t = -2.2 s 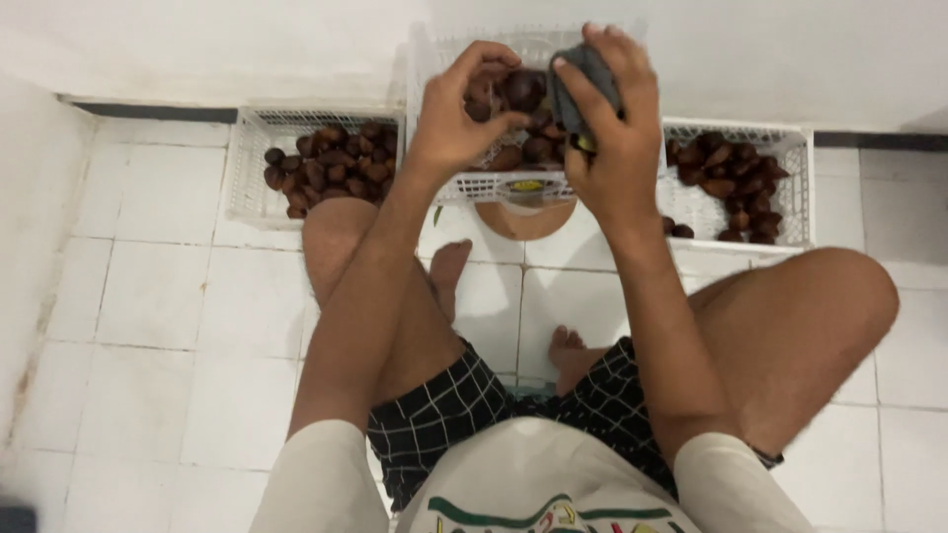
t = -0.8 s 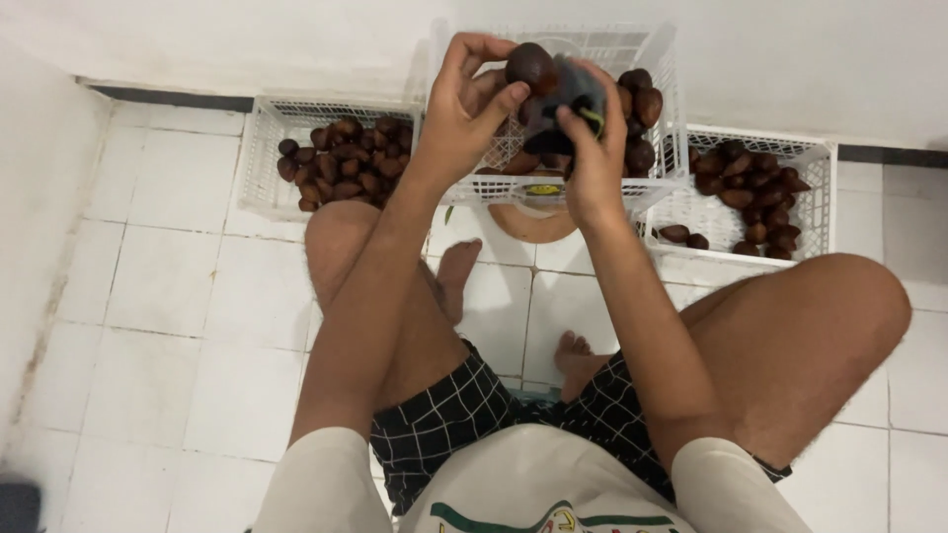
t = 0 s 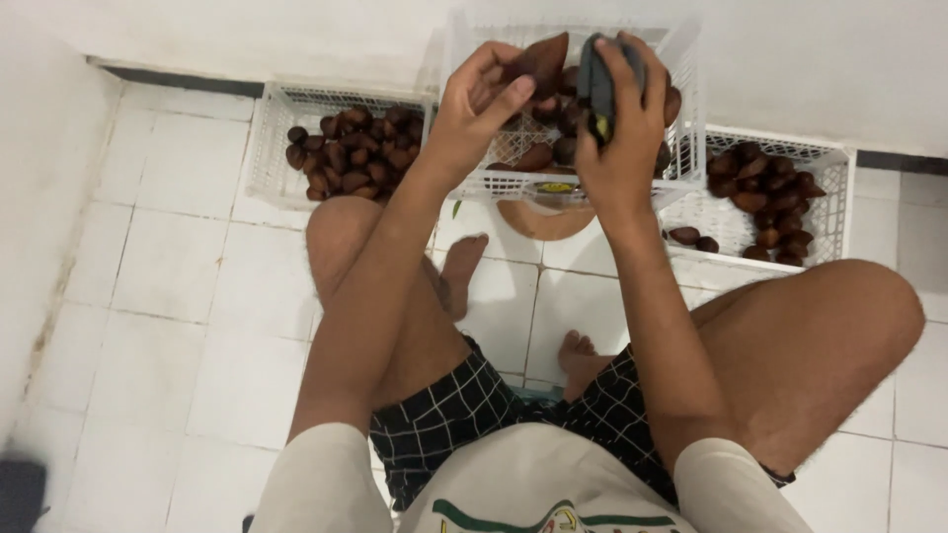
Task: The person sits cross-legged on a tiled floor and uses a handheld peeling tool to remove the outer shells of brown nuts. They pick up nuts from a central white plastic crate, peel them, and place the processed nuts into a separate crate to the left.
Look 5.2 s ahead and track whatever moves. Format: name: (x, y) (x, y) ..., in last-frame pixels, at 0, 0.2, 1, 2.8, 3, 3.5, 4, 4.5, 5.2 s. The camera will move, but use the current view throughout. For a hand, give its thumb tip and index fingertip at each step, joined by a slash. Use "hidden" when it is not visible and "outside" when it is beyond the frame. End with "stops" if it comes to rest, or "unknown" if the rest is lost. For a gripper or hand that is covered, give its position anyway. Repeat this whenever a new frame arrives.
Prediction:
gray cloth with yellow trim: (604, 86) (580, 103) (606, 122) (579, 127) (572, 123) (575, 129) stops
brown snake fruit: (539, 64) (534, 85) (401, 56) (278, 130) (354, 201) hidden hidden hidden hidden
left hand: (530, 83)/(531, 71) (527, 78)/(538, 89) (387, 36)/(412, 34) (263, 115)/(266, 116) (333, 189)/(348, 187) (309, 149)/(323, 139) (433, 66)/(417, 33) (505, 120)/(498, 119) (486, 160)/(489, 146)
right hand: (597, 108)/(593, 45) (580, 108)/(572, 74) (607, 139)/(605, 95) (577, 141)/(574, 101) (576, 145)/(567, 104) (575, 148)/(568, 108) (581, 145)/(583, 104) stops

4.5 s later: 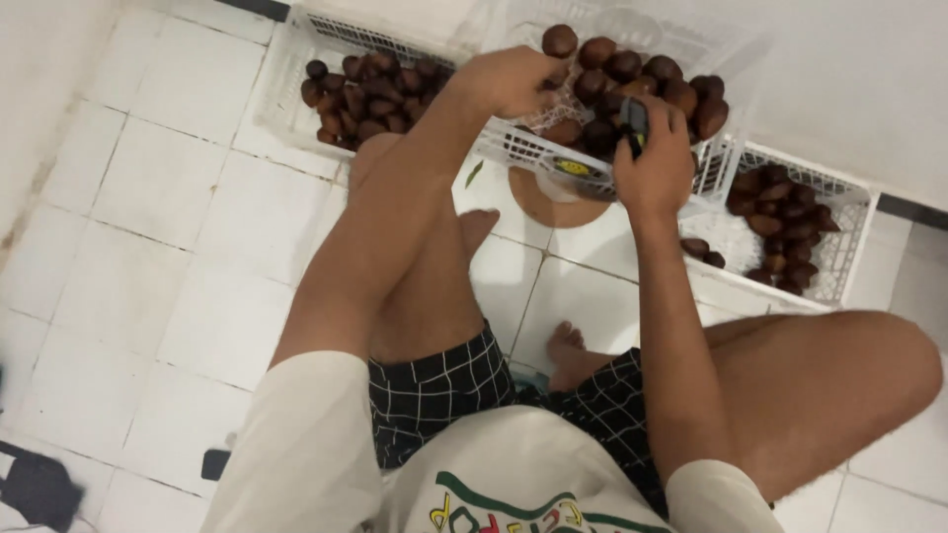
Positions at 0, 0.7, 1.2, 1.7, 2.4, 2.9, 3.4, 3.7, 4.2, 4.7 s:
gray cloth with yellow trim: (634, 124) (633, 125) (639, 123) (669, 133) (631, 88) (704, 73) (692, 68) (715, 55) (789, 76) (719, 108)
large brown snake fruit: hidden hidden (637, 19) (679, 25) (654, 22) (640, 22) (643, 59) (651, 30) (632, 33) (632, 36)
left hand: (552, 98)/(545, 96) (518, 137)/(523, 123) (628, 22)/outside (659, 36)/(673, 12) (641, 32)/(653, 19) (623, 25)/(624, 21) (648, 69)/(667, 39) (653, 46)/(672, 16) (619, 48)/(647, 12) (618, 39)/(639, 12)
right hand: (630, 140)/(641, 95) (627, 142)/(638, 98) (634, 139)/(647, 94) (603, 145)/(694, 107) (580, 110)/(602, 86) (693, 107)/(721, 34) (627, 85)/(668, 35) (688, 71)/(752, 8) (764, 129)/(788, 41) (725, 141)/(719, 70)

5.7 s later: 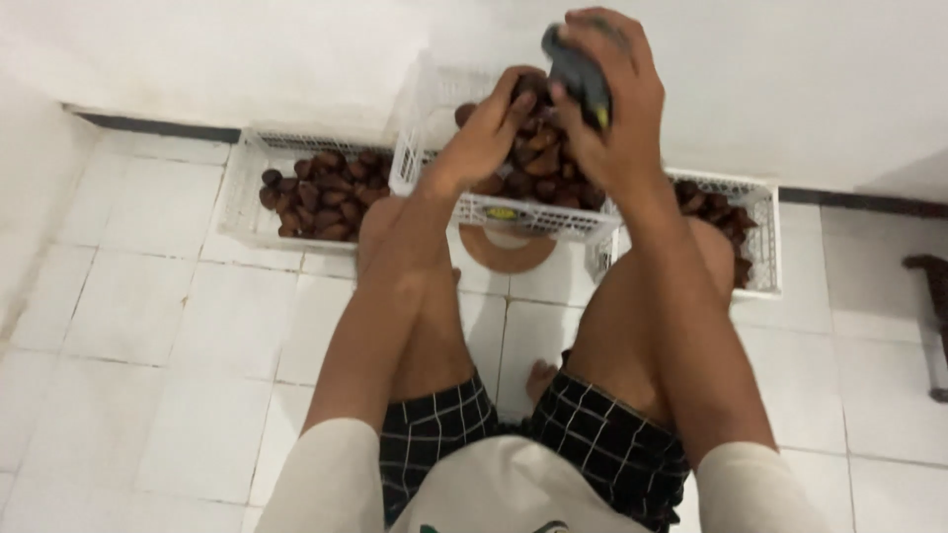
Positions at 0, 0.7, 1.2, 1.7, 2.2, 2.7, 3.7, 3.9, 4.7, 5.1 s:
gray cloth with yellow trim: (578, 77) (547, 62) (573, 41) (563, 44) (530, 65) (549, 70) (542, 84) (573, 61) (565, 79) (543, 89)
large brown snake fruit: (530, 90) (497, 56) (519, 50) (508, 60) (491, 67) (503, 64) (503, 78) (518, 70) (524, 112) (519, 120)
left hand: (531, 94)/(549, 77) (492, 61)/(510, 34) (509, 61)/(529, 35) (496, 62)/(514, 47) (482, 53)/(515, 48) (487, 62)/(511, 36) (498, 68)/(533, 74) (491, 60)/(525, 67) (526, 93)/(533, 113) (531, 103)/(548, 92)
right hand: (553, 83)/(560, 39) (540, 59)/(530, 31) (567, 34)/outside (557, 43)/(556, 3) (522, 74)/(518, 24) (533, 77)/(538, 37) (537, 85)/(537, 43) (568, 55)/(573, 21) (548, 72)/(554, 44) (528, 96)/(533, 55)

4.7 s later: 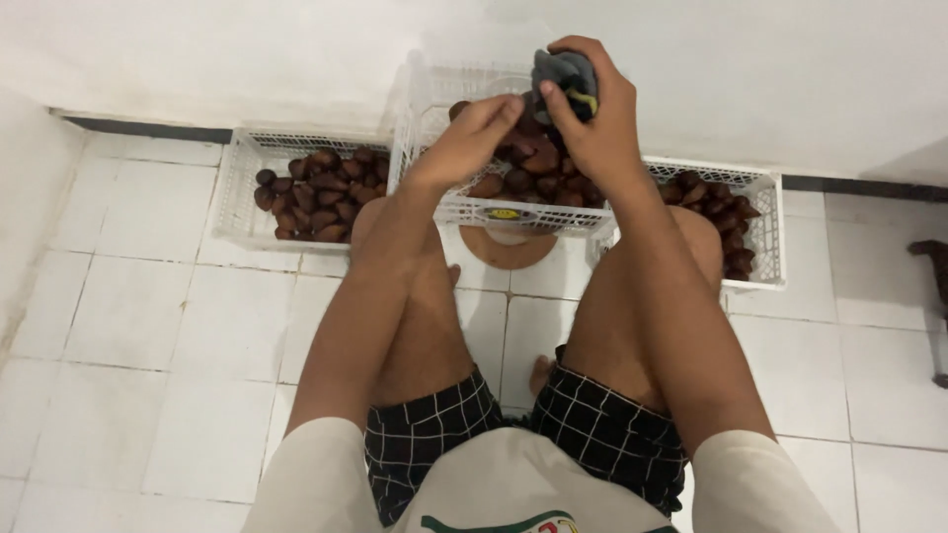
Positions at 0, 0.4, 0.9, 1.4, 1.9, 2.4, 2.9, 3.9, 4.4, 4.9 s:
gray cloth with yellow trim: (564, 84) (542, 95) (550, 99) (557, 102) (554, 111) (546, 121) (543, 100) (548, 99) (542, 114) (545, 117)
large brown snake fruit: (523, 117) (518, 124) (512, 116) (517, 113) (515, 118) (507, 112) (508, 92) (495, 88) (497, 102) (500, 99)
left hand: (524, 99)/(531, 118) (529, 107)/(547, 94) (520, 100)/(535, 80) (520, 107)/(531, 95) (515, 118)/(519, 102) (517, 118)/(519, 95) (513, 100)/(518, 75) (514, 116)/(509, 59) (519, 130)/(510, 65) (519, 120)/(513, 69)
right hand: (547, 78)/(553, 48) (527, 102)/(531, 60) (544, 107)/(545, 57) (544, 105)/(549, 73) (543, 113)/(543, 74) (535, 113)/(535, 73) (541, 91)/(547, 53) (544, 91)/(545, 55) (528, 111)/(525, 69) (534, 109)/(530, 67)

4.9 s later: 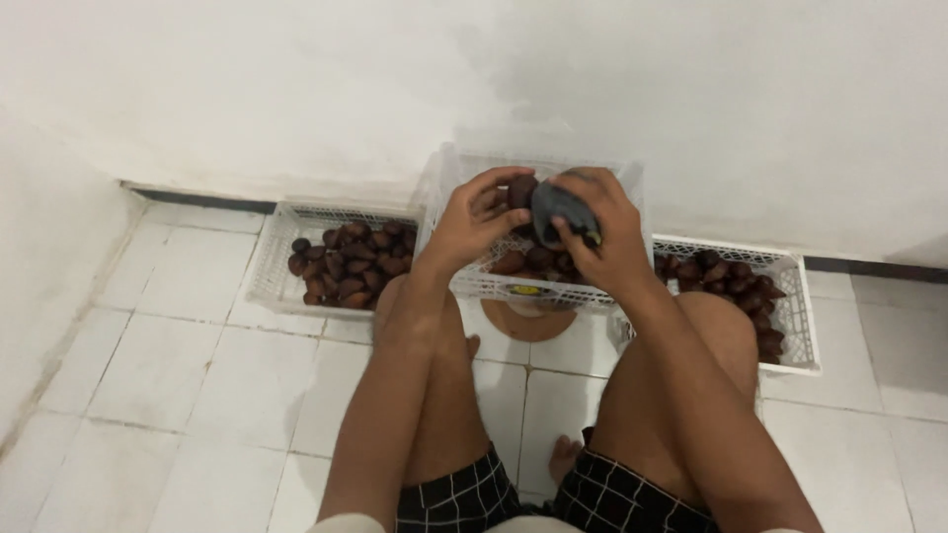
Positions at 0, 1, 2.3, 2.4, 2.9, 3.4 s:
gray cloth with yellow trim: (563, 215) (552, 271) (658, 244) (637, 248) (559, 225) (546, 235)
large brown snake fruit: (521, 195) (502, 235) (392, 241) (415, 249) (503, 240) (496, 248)
left hand: (539, 214)/(533, 169) (502, 260)/(509, 214) (407, 263)/(391, 222) (431, 271)/(421, 231) (509, 269)/(508, 224) (502, 272)/(501, 219)
right hand: (553, 207)/(549, 172) (553, 263)/(536, 234) (654, 231)/(657, 210) (633, 234)/(635, 213) (558, 213)/(550, 191) (537, 234)/(524, 211)

